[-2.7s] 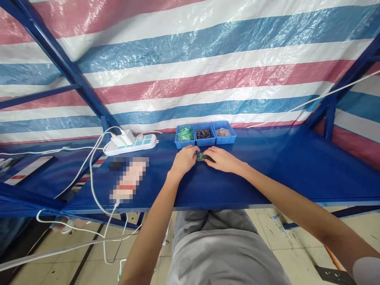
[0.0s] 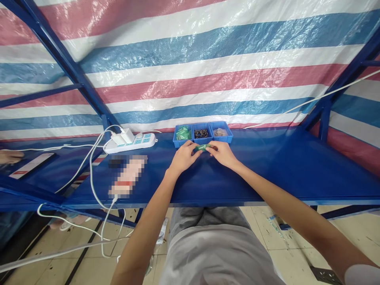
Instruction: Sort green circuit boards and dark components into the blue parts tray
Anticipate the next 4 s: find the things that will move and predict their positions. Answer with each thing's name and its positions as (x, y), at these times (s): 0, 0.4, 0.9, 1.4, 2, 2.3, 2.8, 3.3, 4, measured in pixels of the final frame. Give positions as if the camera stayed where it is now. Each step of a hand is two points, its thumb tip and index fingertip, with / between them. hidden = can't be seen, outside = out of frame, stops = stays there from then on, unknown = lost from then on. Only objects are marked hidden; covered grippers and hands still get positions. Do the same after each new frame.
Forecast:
left hand: (202, 151)/(200, 150) (201, 152)/(195, 155) (200, 155)/(199, 147) (198, 150)/(200, 148) (203, 156)/(204, 148) (200, 152)/(204, 147) (197, 154)/(202, 145) (196, 146)/(198, 143) (182, 129)/(180, 125)
right hand: (207, 148)/(209, 153) (206, 149)/(207, 150) (206, 147)/(209, 149) (205, 148)/(204, 145) (204, 149)/(204, 154) (203, 150)/(203, 152) (209, 149)/(205, 147) (207, 148)/(205, 144) (206, 151)/(203, 149)

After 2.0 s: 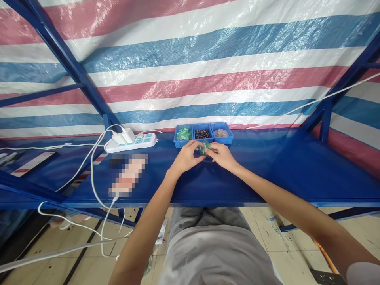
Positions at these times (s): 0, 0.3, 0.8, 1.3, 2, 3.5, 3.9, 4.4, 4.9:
left hand: (204, 156)/(204, 148) (201, 152)/(204, 147) (197, 155)/(203, 145) (197, 146)/(199, 143) (183, 129)/(181, 125) (195, 168)/(192, 155) (190, 152)/(187, 146) (176, 138)/(175, 128) (170, 136)/(175, 137)
right hand: (205, 150)/(205, 154) (204, 150)/(204, 152) (210, 150)/(206, 147) (207, 149)/(206, 144) (206, 151)/(204, 149) (204, 164)/(204, 152) (206, 159)/(204, 155) (208, 151)/(204, 141) (189, 153)/(182, 143)

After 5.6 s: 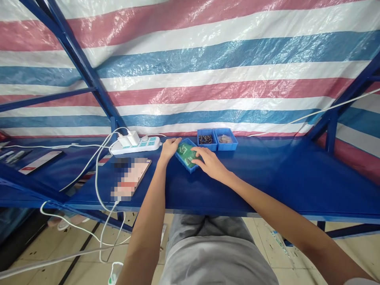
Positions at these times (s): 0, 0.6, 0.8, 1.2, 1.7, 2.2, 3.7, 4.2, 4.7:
blue plastic parts bin: (188, 154) (195, 153) (196, 152) (194, 152) (199, 148) (197, 148) (180, 131) (189, 138) (188, 138)
bunch of green circuit boards: (187, 154) (193, 155) (195, 157) (198, 158) (205, 159) (210, 164) (205, 162) stops
left hand: (181, 138)/(181, 146) (187, 134)/(187, 139) (189, 136)/(189, 140) (191, 141)/(191, 137) (200, 154)/(191, 140) (200, 155)/(189, 141) (174, 127)/(164, 123) (181, 129)/(182, 134) (202, 145)/(203, 144)
right hand: (194, 159)/(191, 151) (196, 167)/(186, 147) (198, 167)/(186, 147) (199, 167)/(192, 158) (202, 166)/(196, 145) (211, 170)/(203, 160) (215, 163)/(210, 154) (226, 148)/(222, 143) (227, 149)/(217, 143)

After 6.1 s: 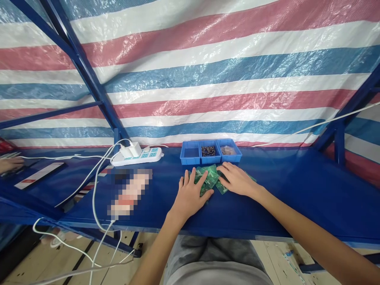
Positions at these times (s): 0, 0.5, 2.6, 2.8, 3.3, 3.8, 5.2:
blue plastic parts bin: (210, 151) (210, 151) (218, 153) (217, 158) (211, 160) (211, 159) (212, 142)
bunch of green circuit boards: (211, 179) (214, 180) (221, 185) stops
bunch of small dark components: (208, 150) (208, 150) (217, 154) (216, 163) (210, 166) (209, 177) (210, 178)
left hand: (213, 190)/(208, 171) (214, 185)/(213, 171) (209, 168)/(209, 165) (210, 178)/(203, 161) (213, 183)/(201, 167) (212, 183)/(201, 167) (208, 152)/(206, 151)

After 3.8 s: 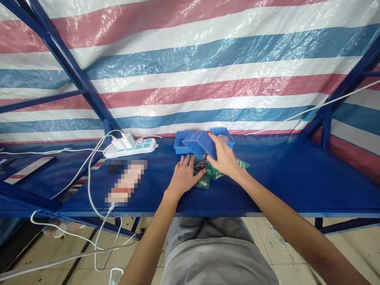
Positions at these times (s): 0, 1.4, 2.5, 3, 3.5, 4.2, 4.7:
blue plastic parts bin: (201, 145) (203, 129) (205, 140) stops
blue plastic parts bin: (224, 138) (224, 138) (223, 138) (224, 139) (227, 134) (216, 131) (218, 130)
bunch of clear plastic packets: (221, 138) (221, 138) (221, 138) (221, 139) (225, 134) (212, 136) (215, 136)
left hand: (205, 170)/(195, 156) (201, 141)/(199, 140) (196, 144)/(199, 145) (198, 146)/(199, 143) (205, 144)/(205, 139) (207, 140)/(207, 128) (215, 146)/(210, 146)
right hand: (208, 155)/(208, 133) (233, 138)/(230, 137) (232, 141)/(228, 141) (233, 141)/(229, 141) (237, 138)/(233, 137) (221, 137)/(222, 131) (223, 137)/(228, 131)

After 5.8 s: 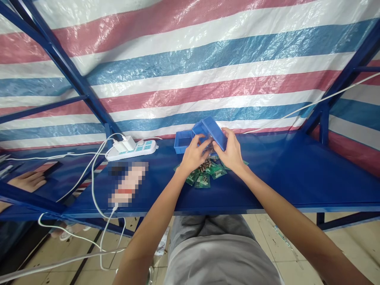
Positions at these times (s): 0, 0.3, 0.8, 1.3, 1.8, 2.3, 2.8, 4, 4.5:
blue plastic parts bin: (211, 134) (212, 133) (217, 129) (213, 131) (212, 131) (224, 125) (212, 131) hidden (221, 137)
bunch of clear plastic packets: (211, 146) (212, 148) (207, 155) (209, 161) (209, 158) (208, 163) stops
left hand: (211, 151)/(212, 140) (212, 149)/(212, 149) (208, 149)/(194, 156) (214, 153)/(211, 140) (208, 145)/(207, 148) (210, 151)/(206, 146) (213, 154)/(214, 145) (194, 146)/(198, 144) (194, 146)/(198, 145)
right hand: (216, 143)/(222, 129) (217, 140)/(224, 128) (222, 137)/(231, 124) (218, 141)/(225, 126) (218, 141)/(225, 127) (230, 133)/(238, 122) (221, 139)/(227, 126) unknown

